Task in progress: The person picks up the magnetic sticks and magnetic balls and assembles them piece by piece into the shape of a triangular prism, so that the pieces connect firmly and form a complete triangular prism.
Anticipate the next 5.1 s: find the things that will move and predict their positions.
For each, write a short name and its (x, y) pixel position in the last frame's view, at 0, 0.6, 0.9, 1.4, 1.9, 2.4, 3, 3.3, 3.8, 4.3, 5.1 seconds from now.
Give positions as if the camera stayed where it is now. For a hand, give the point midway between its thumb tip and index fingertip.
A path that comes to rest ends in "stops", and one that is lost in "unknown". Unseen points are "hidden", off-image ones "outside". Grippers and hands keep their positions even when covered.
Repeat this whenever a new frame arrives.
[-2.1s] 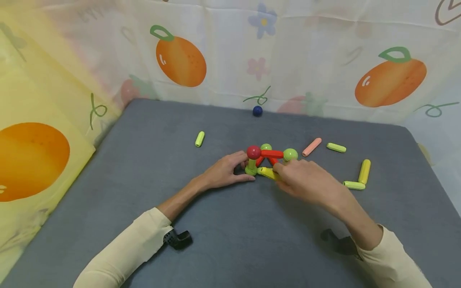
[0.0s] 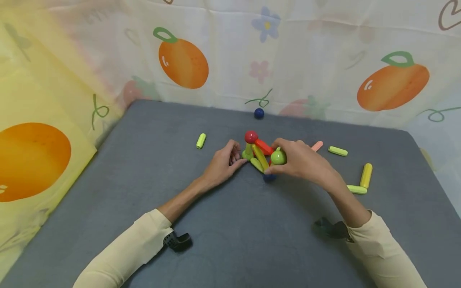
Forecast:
long yellow magnetic stick: (260, 157) (266, 151) (269, 148) stops
short lime magnetic stick: (338, 151) (338, 151) (338, 151) (338, 151) (338, 151) (338, 151) (338, 151) (338, 151) (337, 153) (336, 154) (273, 173)
left hand: (241, 157) (258, 168) (253, 157) (252, 152) (252, 153) (252, 154) (253, 156) stops
right hand: (265, 162) (265, 153) (273, 154) (274, 158) (275, 159) (274, 158) (275, 160) (275, 159) (305, 142) (329, 153) (271, 175)

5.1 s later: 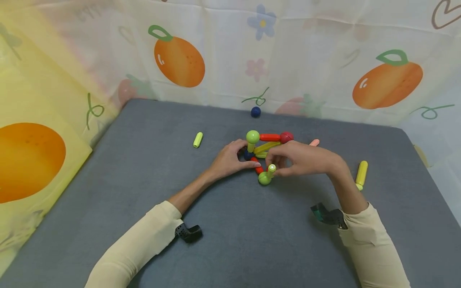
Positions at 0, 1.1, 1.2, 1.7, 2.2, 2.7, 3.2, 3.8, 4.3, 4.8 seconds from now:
dark blue magnetic ball: (256, 112) (256, 112) (256, 112) (266, 118) (298, 114) (278, 153) (273, 165) stops
right hand: (268, 173) (286, 109) (276, 108) (261, 123) (285, 117) (269, 157) (262, 173) (259, 174) (270, 158) (322, 162)

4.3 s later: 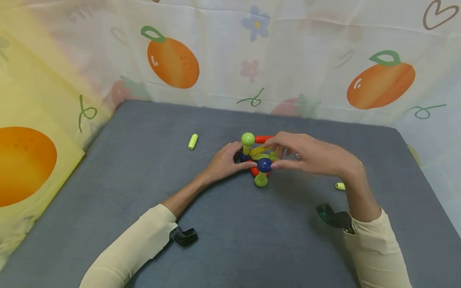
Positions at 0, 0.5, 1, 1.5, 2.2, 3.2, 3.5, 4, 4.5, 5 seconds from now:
short lime magnetic stick: (341, 186) (341, 186) (350, 181) (321, 153) (274, 152) stops
short lime magnetic stick: (192, 142) (192, 142) (192, 142) (192, 142) (192, 142) (192, 142) (192, 142) (193, 139) (253, 151) (254, 151)
left hand: (247, 159) (247, 159) (247, 159) (247, 159) (247, 159) (247, 159) (243, 155) (193, 140) (249, 151) (254, 153)
right hand: (265, 159) (317, 162) (335, 178) (312, 148) (271, 153) (271, 152) (270, 159) stops

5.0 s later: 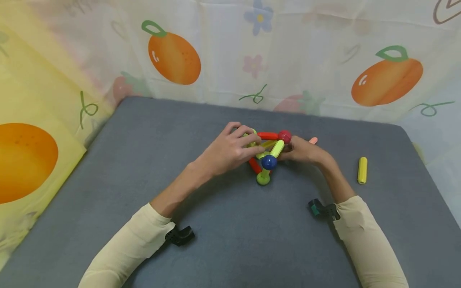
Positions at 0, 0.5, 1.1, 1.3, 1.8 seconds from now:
magnetic stick and ball frame: (265, 155) (265, 155) (264, 153) (258, 149) (260, 143)
long yellow magnetic stick: (268, 145) (268, 145) (266, 144) (259, 141) hidden
short lime magnetic stick: (265, 173) (265, 173) (267, 171) (269, 165) (275, 153)
dark blue magnetic ball: (269, 162) (269, 162) (270, 161) (272, 155) (279, 143)
short lime magnetic stick: (277, 149) (277, 149) (275, 146) (271, 140) (270, 130)
short lime magnetic stick: (256, 150) (259, 151) (258, 148) (256, 147) (262, 142)
left hand: (256, 151) (257, 155) (252, 143) (245, 153) (245, 154)
right hand: (272, 157) (272, 157) (271, 151) (273, 139) unknown

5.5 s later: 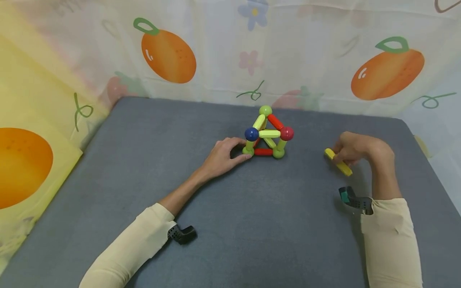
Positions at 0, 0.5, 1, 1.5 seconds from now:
long yellow magnetic stick: (339, 162) (275, 158) (260, 144) (260, 143)
right hand: (332, 163) (269, 163) (262, 152) (266, 149)

